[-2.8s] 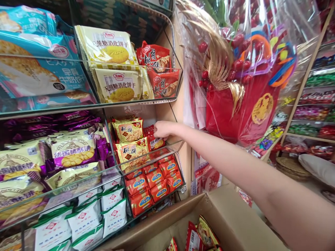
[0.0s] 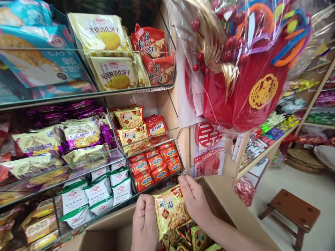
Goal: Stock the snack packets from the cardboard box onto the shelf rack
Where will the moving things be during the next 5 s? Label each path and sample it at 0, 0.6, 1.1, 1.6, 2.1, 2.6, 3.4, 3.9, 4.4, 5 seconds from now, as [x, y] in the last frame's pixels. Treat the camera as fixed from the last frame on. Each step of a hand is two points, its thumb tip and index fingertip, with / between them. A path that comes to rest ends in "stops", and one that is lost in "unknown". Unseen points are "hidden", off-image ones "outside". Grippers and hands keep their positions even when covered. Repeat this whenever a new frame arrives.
yellow peach crisp packet: [171, 208] [158, 217] [169, 203] [167, 247] [164, 242] stops
red walnut cookie packet: [191, 215] [191, 215] [191, 215] [191, 215] hidden hidden [156, 216] [158, 213] [155, 212] [154, 208]
left hand: [149, 196]/[154, 205] [139, 196]/[144, 205] [141, 194]/[147, 197] [156, 204]/[159, 210] [156, 209]/[158, 221] [155, 207]/[157, 215] [144, 201]/[147, 203] [142, 201]/[143, 207] [130, 194]/[146, 191] [144, 203]/[136, 187]
right hand: [180, 178]/[183, 192] [168, 204]/[171, 207] [176, 200]/[178, 195] [176, 233]/[174, 234] [181, 229]/[181, 224] [183, 227]/[180, 228] [160, 193]/[166, 202] [169, 182]/[171, 196] [172, 216]/[176, 216] [158, 207]/[160, 191]

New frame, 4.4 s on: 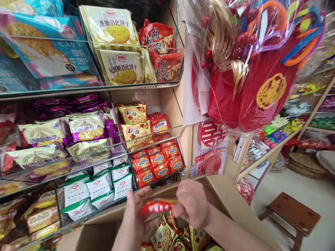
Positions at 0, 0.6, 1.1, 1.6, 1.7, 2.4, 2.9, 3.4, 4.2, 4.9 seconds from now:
red walnut cookie packet: [158, 206] [157, 203] [155, 113] [153, 119] [153, 118] hidden hidden hidden hidden hidden
red walnut cookie packet: outside outside outside outside outside outside outside outside [163, 210] [179, 128]
left hand: [133, 188]/[148, 186] [147, 198]/[138, 182] [135, 190]/[136, 181] [141, 194]/[145, 188] [141, 195]/[145, 189] [142, 195]/[147, 190] [146, 196]/[151, 189] [147, 197]/[152, 189] [149, 200]/[152, 212] [127, 187]/[124, 179]
right hand: [175, 211]/[178, 211] [160, 202]/[163, 187] [168, 116]/[161, 111] [157, 130]/[154, 118] [154, 131]/[153, 120] [157, 120]/[152, 106] [167, 183]/[161, 185] outside [170, 179]/[174, 197] [178, 135]/[173, 126]

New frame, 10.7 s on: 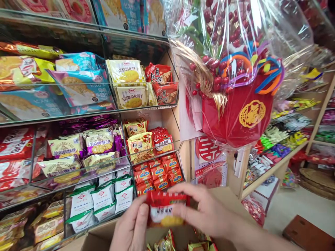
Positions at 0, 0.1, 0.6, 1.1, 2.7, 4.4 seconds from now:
red walnut cookie packet: [167, 208] [173, 159] [157, 136] [158, 135] [159, 135] hidden
left hand: [147, 205]/[151, 205] [141, 181]/[142, 169] [137, 137]/[134, 139] [141, 131]/[139, 129] [155, 127]/[154, 123] unknown
right hand: [174, 208]/[167, 195] [177, 161]/[171, 154] [167, 143]/[163, 139] [166, 140]/[162, 138] [166, 138]/[161, 136] [180, 238]/[176, 247]

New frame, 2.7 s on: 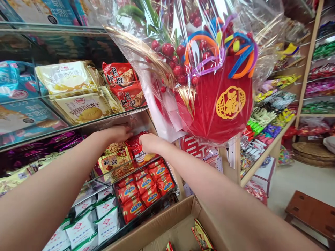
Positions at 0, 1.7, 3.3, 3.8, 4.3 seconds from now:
red walnut cookie packet: hidden hidden outside outside [147, 220]
right hand: [145, 147]/[140, 145] outside [163, 225]/[166, 242] [163, 222]/[165, 238] [154, 210]/[153, 202]

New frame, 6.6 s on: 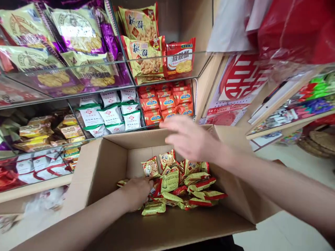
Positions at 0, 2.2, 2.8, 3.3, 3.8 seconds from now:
red walnut cookie packet: hidden [176, 11] [168, 30] [171, 36] [169, 37]
right hand: [175, 136]/[168, 139] outside [180, 12]/[176, 23] [170, 21]/[170, 23] [163, 8]/[167, 22]

